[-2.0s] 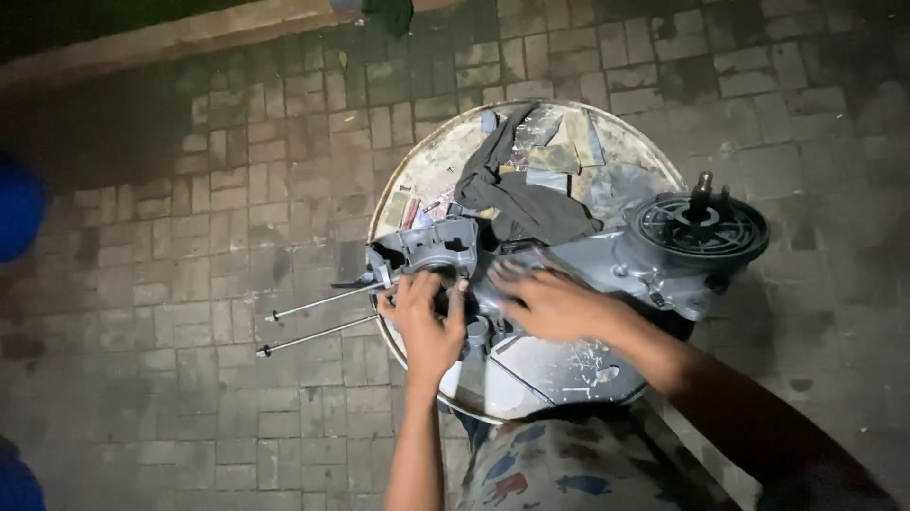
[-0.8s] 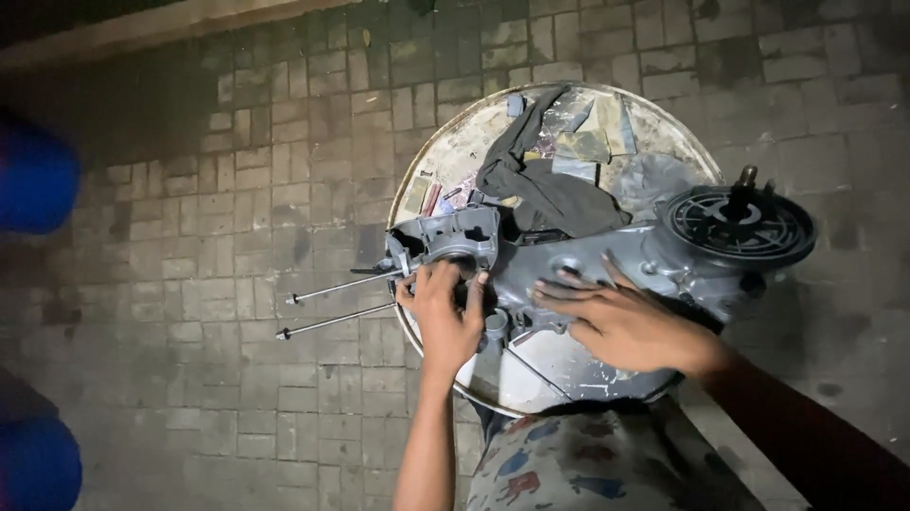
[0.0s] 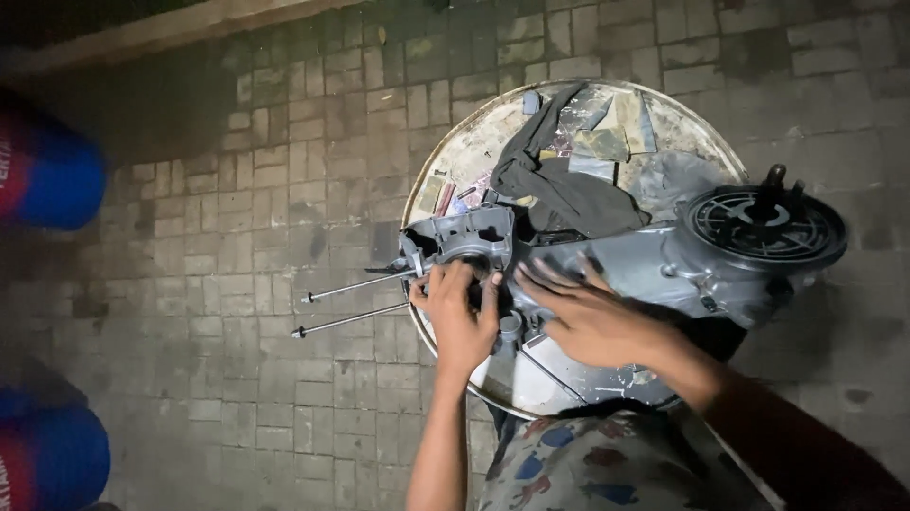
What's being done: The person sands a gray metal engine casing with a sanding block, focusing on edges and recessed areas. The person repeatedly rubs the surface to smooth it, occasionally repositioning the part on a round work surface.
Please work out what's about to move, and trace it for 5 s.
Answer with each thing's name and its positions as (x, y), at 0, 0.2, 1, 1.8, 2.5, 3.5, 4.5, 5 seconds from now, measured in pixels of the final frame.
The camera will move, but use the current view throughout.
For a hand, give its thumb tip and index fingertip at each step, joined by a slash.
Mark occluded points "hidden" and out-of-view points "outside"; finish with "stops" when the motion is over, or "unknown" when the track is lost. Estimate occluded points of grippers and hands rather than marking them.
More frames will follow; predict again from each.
gray metal engine casing: (620, 264) (619, 263) (610, 263) (608, 274) (605, 274) (592, 271) (599, 270) (600, 276)
right hand: (550, 317)/(513, 276) (534, 334)/(512, 287) (500, 299)/(521, 303) (524, 254)/(528, 260) (549, 264)/(573, 284) (569, 288)/(591, 296) (542, 271)/(564, 287) (557, 252)/(585, 266)

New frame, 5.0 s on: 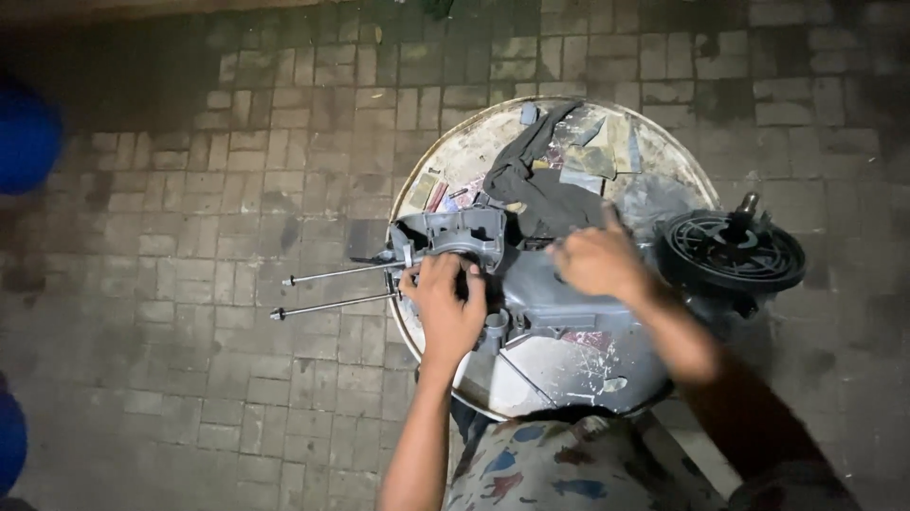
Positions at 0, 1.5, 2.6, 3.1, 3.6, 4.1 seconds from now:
small piece of sandpaper: hidden (566, 293) (595, 282) (583, 262) (579, 266) (569, 269)
right hand: (547, 257)/(570, 274) (550, 313)/(549, 303) (586, 304)/(580, 301) (573, 286)/(595, 307) (597, 276)/(580, 284) (572, 270)/(574, 274)

